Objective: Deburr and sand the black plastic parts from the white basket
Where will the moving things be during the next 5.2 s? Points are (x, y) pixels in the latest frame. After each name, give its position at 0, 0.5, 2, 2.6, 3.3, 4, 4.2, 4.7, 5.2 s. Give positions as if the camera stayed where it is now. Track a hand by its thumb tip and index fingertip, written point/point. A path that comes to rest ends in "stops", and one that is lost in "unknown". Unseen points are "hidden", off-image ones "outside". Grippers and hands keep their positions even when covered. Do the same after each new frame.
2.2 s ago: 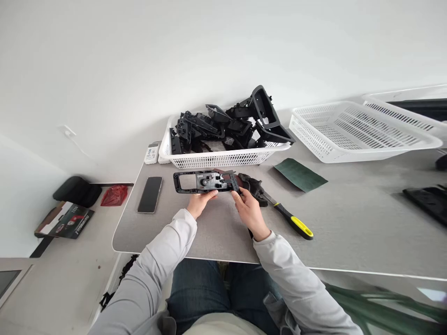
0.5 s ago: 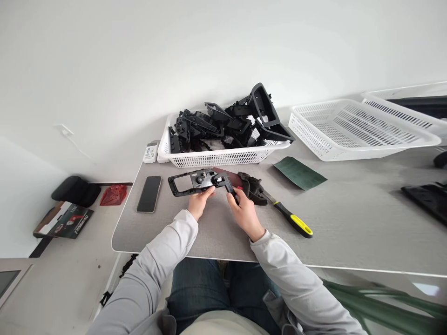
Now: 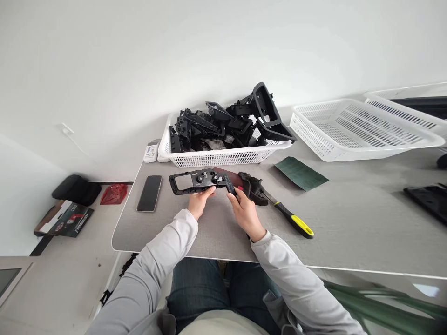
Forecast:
black plastic handle bezel: (198, 181) (199, 182) (212, 213) (210, 201) (210, 200) (208, 201) stops
black caliper: (232, 190) (233, 190) hidden (230, 195) (229, 194) (226, 206) stops
small red stamp: (240, 189) (240, 189) (240, 189) (240, 189) (240, 189) (233, 187) (234, 184) (217, 193) (228, 188)
left hand: (215, 187)/(211, 182) (217, 187)/(212, 181) (216, 187)/(216, 187) (199, 180)/(199, 182) (198, 180)/(197, 182) (199, 178)/(199, 181) (200, 179)/(199, 182) (205, 179)/(202, 185) (210, 181)/(201, 181)

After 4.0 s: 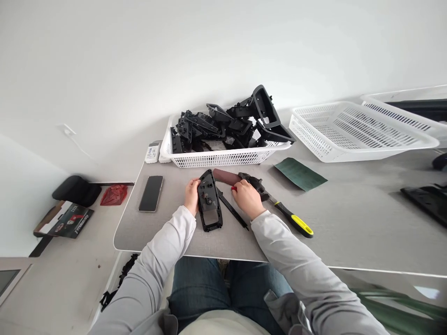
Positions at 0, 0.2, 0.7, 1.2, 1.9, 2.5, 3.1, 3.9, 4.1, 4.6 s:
black plastic handle bezel: (209, 201) (209, 201) (211, 205) (210, 204) (174, 239) (108, 300) hidden hidden hidden hidden
small red stamp: (234, 188) (235, 185) (218, 193) (229, 188) stops
smartphone: (152, 193) (152, 193) (152, 193) (152, 193) (152, 193) (152, 193) (152, 193) (177, 192) (190, 190) (193, 192)
left hand: (201, 179)/(200, 181) (201, 179)/(201, 182) (207, 179)/(203, 185) (211, 182)/(203, 182) (160, 229)/(153, 214) (91, 293)/(81, 296) (160, 190)/(153, 184) unknown
right hand: (233, 189)/(231, 192) (229, 184)/(229, 184) (216, 194)/(217, 192) (225, 189)/(227, 186) (171, 249)/(171, 215) (96, 297)/(93, 274) (194, 201)/(189, 199) (175, 203)/(173, 192) (188, 206)/(187, 189) (191, 207)/(190, 191)

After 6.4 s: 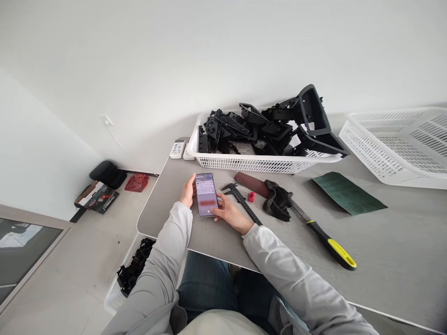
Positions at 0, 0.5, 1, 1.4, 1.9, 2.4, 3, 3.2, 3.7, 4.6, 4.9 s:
smartphone: (206, 195) (207, 195) (206, 194) (207, 194) (207, 194) (207, 194) (207, 195) (207, 195) (203, 189) (191, 183) (190, 183)
left hand: (195, 173)/(201, 182) (195, 173)/(202, 182) (196, 172)/(202, 181) (196, 172)/(203, 181) (196, 172)/(202, 181) (196, 172)/(202, 181) (196, 172)/(203, 181) (196, 172)/(203, 181) (191, 173)/(198, 180) (195, 192)/(181, 181) (202, 154)/(193, 146)
right hand: (208, 210)/(210, 195) (207, 210)/(211, 196) (206, 211)/(211, 197) (206, 211)/(212, 197) (206, 211)/(211, 197) (206, 211)/(211, 196) (206, 211)/(211, 196) (207, 209)/(209, 195) (208, 208)/(204, 192) (222, 198)/(220, 189) (274, 145)/(272, 136)

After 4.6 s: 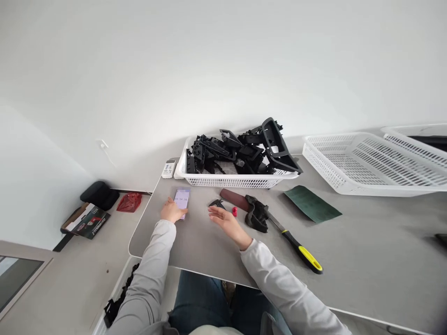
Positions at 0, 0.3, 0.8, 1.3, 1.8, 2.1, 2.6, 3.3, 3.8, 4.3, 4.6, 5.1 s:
black caliper: (219, 205) (219, 205) (219, 205) (219, 205) (219, 205) (230, 221) (234, 215) (233, 214) (227, 212) (234, 213) (233, 212) (231, 220)
black plastic handle bezel: (274, 138) (274, 138) (271, 135) (233, 147) (207, 187) (211, 201) (203, 209) (211, 212) (213, 212) stops
left hand: (186, 210)/(172, 200) (189, 176)/(181, 168) (246, 165)/(243, 161) (227, 146)/(229, 150) (202, 183)/(208, 184) (204, 194)/(212, 197) (193, 194)/(207, 197) (203, 197)/(215, 198) (207, 195)/(219, 198) stops
right hand: (209, 215)/(207, 206) (246, 168)/(244, 160) (267, 160)/(270, 146) (239, 159)/(237, 158) (231, 208)/(227, 205) (235, 232)/(233, 224) (237, 221)/(237, 218) (230, 212)/(235, 221) (224, 212)/(234, 219) (234, 216)/(229, 211) (234, 214)/(235, 209) (235, 216)/(229, 212)

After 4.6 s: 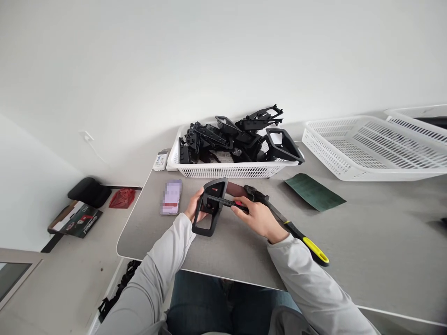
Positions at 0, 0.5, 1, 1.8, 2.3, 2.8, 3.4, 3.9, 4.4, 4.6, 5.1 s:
black caliper: (230, 204) (228, 213) (228, 206) (230, 207) (230, 207) (224, 213) (220, 221) (220, 221) (222, 218) (226, 207) (234, 197)
black plastic handle bezel: (210, 207) (210, 208) (208, 206) (208, 207) (207, 208) (203, 201) (203, 199) (203, 199) (202, 198) (201, 200) (203, 203)
left hand: (203, 187)/(216, 190) (203, 188)/(216, 191) (202, 186)/(215, 189) (203, 187)/(216, 190) (202, 187)/(215, 191) (195, 183)/(208, 186) (193, 183)/(205, 184) (194, 182)/(206, 184) (193, 182)/(206, 185) (195, 183)/(207, 186) (199, 184)/(211, 187)
right hand: (232, 206)/(232, 201) (232, 208)/(226, 204) (229, 211)/(226, 204) (235, 211)/(231, 205) (234, 209)/(228, 205) (228, 217)/(231, 218) (224, 223)/(231, 226) (224, 223)/(229, 228) (226, 221)/(223, 215) (229, 212)/(227, 205) (235, 203)/(233, 196)

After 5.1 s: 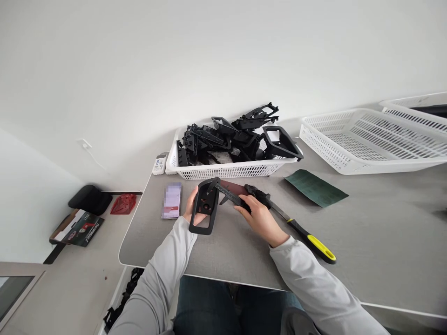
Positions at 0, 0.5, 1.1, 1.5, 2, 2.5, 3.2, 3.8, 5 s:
black plastic handle bezel: (204, 206) (206, 207) (205, 208) (205, 208) (204, 200) (199, 192) (201, 193) (201, 190) (206, 201)
left hand: (199, 186)/(211, 188) (201, 187)/(212, 191) (202, 188)/(214, 193) (202, 187)/(213, 193) (196, 186)/(203, 188) (190, 190)/(189, 183) (190, 189)/(191, 183) (200, 187)/(199, 181) (202, 188)/(220, 196)

